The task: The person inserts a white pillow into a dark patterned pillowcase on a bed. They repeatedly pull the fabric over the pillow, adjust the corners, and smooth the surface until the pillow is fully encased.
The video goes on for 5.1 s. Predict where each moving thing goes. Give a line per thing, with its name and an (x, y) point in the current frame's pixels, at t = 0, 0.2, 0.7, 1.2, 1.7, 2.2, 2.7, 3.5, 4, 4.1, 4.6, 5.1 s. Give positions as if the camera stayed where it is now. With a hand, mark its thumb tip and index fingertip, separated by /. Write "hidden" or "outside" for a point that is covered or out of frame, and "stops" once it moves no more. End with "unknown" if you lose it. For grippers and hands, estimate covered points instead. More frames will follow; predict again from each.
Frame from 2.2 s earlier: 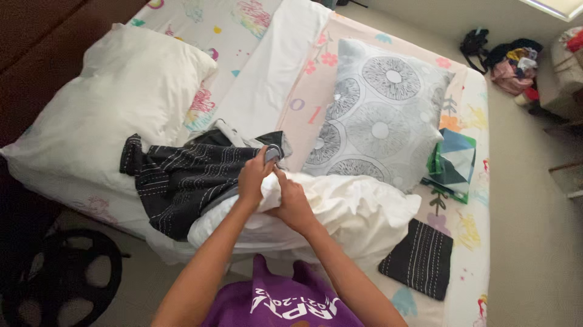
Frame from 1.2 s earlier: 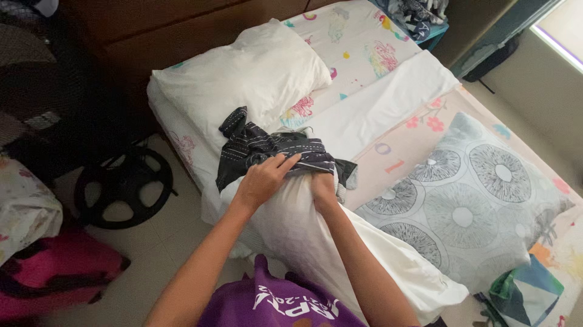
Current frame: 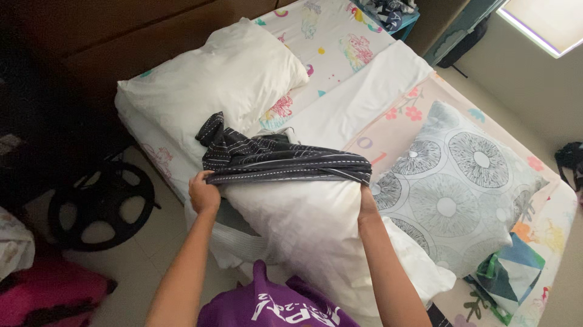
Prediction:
white pillow: (323, 234) (322, 233) (326, 233) (326, 231) (332, 236) (332, 240) (331, 242) (337, 245) (334, 247) (333, 248) (339, 252) (342, 251)
dark pillowcase with white dashed stripes: (278, 162) (282, 161) (291, 166) (290, 162) (276, 168) (282, 164) (279, 168) (280, 170) (269, 171) (269, 171) (288, 175) (299, 179)
left hand: (208, 184)/(211, 174) (225, 168)/(232, 172) (232, 174)/(234, 170) (231, 176)/(236, 175) (250, 208)/(242, 196) (249, 180)/(250, 159) (251, 186)/(254, 176) (279, 187)/(277, 168) (331, 186)/(334, 177) (333, 180)/(332, 175) (346, 218)/(350, 208) (320, 219)/(332, 199)
right hand: (360, 172)/(340, 169) (366, 178)/(346, 174) (383, 188)/(362, 183) (379, 186)/(360, 181) (372, 188)/(355, 184) (361, 197)/(347, 194) (359, 199)/(346, 195) (355, 199)/(345, 193) (343, 200)/(332, 196) (337, 200)/(329, 197) (332, 194)/(334, 184) (338, 180)/(340, 173)

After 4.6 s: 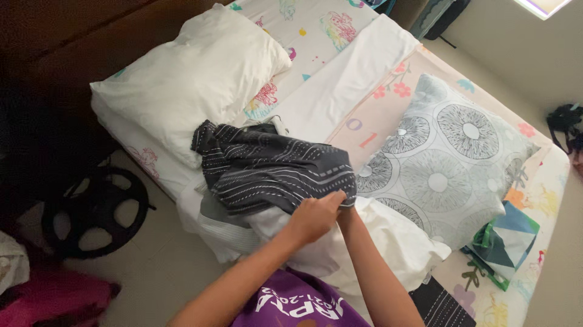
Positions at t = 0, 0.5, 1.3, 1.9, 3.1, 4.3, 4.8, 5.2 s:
white pillow: (335, 241) (337, 241) (339, 244) (333, 240) (334, 237) (359, 229) (337, 232) (340, 236)
dark pillowcase with white dashed stripes: (273, 173) (286, 174) (288, 179) (297, 173) (331, 178) (343, 160) (340, 163) (343, 166)
left hand: (337, 209)/(340, 199) (311, 213)/(322, 192) (321, 231)/(319, 209) (276, 186)/(280, 176) (254, 188)/(259, 184) (324, 196)/(330, 183) (303, 201)/(315, 179) (315, 214)/(325, 194)
right hand: (323, 184)/(324, 174) (327, 170)/(329, 163) (329, 169)/(333, 162) (336, 174)/(334, 167) (391, 173)/(389, 169) (318, 190)/(319, 182) (343, 173)/(347, 165) (348, 170)/(353, 161)

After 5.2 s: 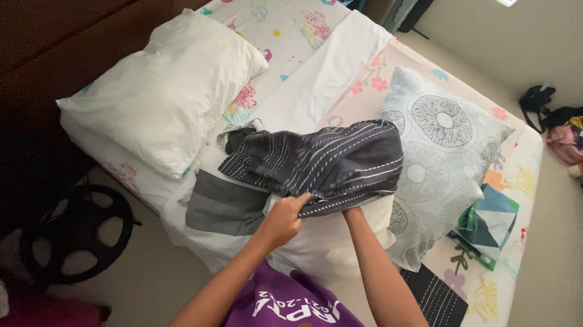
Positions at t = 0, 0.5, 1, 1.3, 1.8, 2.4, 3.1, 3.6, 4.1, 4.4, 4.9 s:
white pillow: (328, 234) (319, 239) (335, 234) (322, 240) (317, 235) (315, 231) (312, 235) (307, 239) (307, 231) stops
dark pillowcase with white dashed stripes: (323, 165) (314, 172) (301, 172) (306, 171) (305, 168) (273, 169) (260, 174) (255, 176) (254, 170) (256, 164) (256, 162)
left hand: (299, 216)/(309, 194) (305, 222)/(295, 217) (304, 177)/(306, 172) (308, 178)/(309, 174) (311, 185)/(314, 182) (331, 195)/(324, 164) (317, 175)/(318, 178) (327, 182)/(319, 180) (298, 176)/(302, 165) (302, 168)/(305, 163) (314, 154)/(311, 154)
right hand: (331, 168)/(334, 158) (308, 187)/(310, 172) (285, 222)/(283, 204) (327, 207)/(330, 190) (352, 177)/(368, 162) (320, 189)/(316, 181) (305, 196)/(309, 183) (300, 197)/(302, 188) (297, 191)/(300, 187) (299, 189)/(312, 180) (299, 189)/(306, 169)

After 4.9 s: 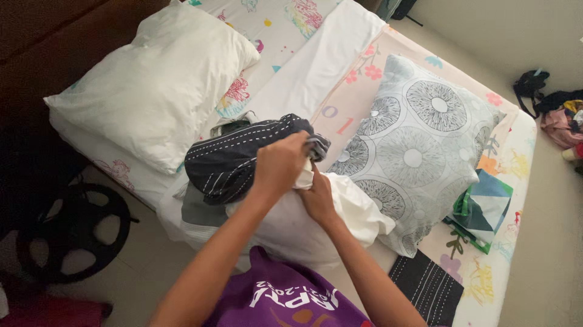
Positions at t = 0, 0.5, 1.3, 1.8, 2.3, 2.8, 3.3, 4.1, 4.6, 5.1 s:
white pillow: (301, 223) (297, 216) (305, 231) (309, 231) (304, 228) (301, 229) (312, 230) (329, 218) (304, 228) (303, 230)
dark pillowcase with white dashed stripes: (248, 156) (274, 159) (295, 170) (306, 169) (284, 173) (260, 173) (260, 172) (239, 187) (274, 168) (285, 170)
left hand: (306, 146)/(304, 146) (341, 192)/(341, 184) (247, 131)/(235, 126) (242, 166)/(245, 159) (240, 189)/(224, 172) (295, 176)/(293, 167) (325, 199)/(320, 193) (319, 197)/(319, 195) (300, 166)/(301, 155) (294, 190)/(293, 188)
right hand: (293, 182)/(300, 161) (308, 182)/(309, 175) (337, 211)/(329, 200) (356, 193)/(358, 185) (333, 193)/(336, 184) (304, 198)/(302, 191) (305, 183)/(309, 178) (283, 197)/(282, 184) (309, 184)/(304, 180) (328, 180)/(326, 174)

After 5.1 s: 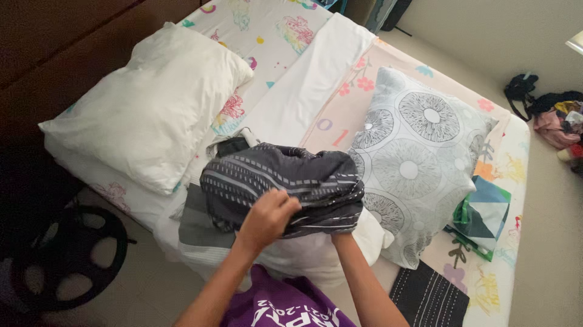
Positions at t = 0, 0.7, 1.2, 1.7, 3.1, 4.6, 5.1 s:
white pillow: (305, 245) (308, 249) (310, 244) (312, 240) (323, 231) (333, 233) (325, 221)
dark pillowcase with white dashed stripes: (284, 189) (301, 189) (314, 185) (312, 181) (320, 165) (316, 172) (284, 178)
left hand: (294, 208)/(293, 207) (252, 171)/(249, 168) (247, 161)/(247, 157) (241, 177)/(244, 179) (299, 187)/(289, 173) (331, 206)/(339, 199) (296, 214)/(291, 214)
right hand: (328, 192)/(326, 187) (344, 193)/(343, 186) (356, 188)/(357, 180) (355, 193)/(359, 183) (303, 213)/(314, 197) (324, 214)/(332, 201) (277, 226)/(277, 217)

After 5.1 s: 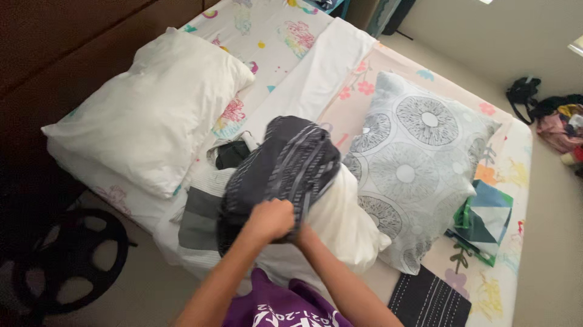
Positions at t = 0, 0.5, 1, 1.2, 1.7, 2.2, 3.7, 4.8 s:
white pillow: (321, 223) (315, 219) (304, 233) (307, 233) (301, 230) (300, 235) (316, 255) (300, 243)
dark pillowcase with white dashed stripes: (278, 180) (255, 187) (250, 193) (238, 201) (208, 221) (209, 229) (318, 191) (309, 170)
left hand: (290, 215)/(285, 215) (292, 187)/(292, 177) (278, 218)/(281, 205) (266, 232)/(255, 218) (255, 204)/(235, 189) (267, 219)/(275, 215) (285, 235)/(293, 218) (244, 152)/(244, 141)
right hand: (273, 228)/(273, 219) (277, 240)/(272, 229) (315, 188)/(326, 168) (296, 223)/(303, 193) (257, 246)/(263, 229) (258, 242)/(259, 225) (341, 199)/(338, 194) (344, 206)/(330, 204)

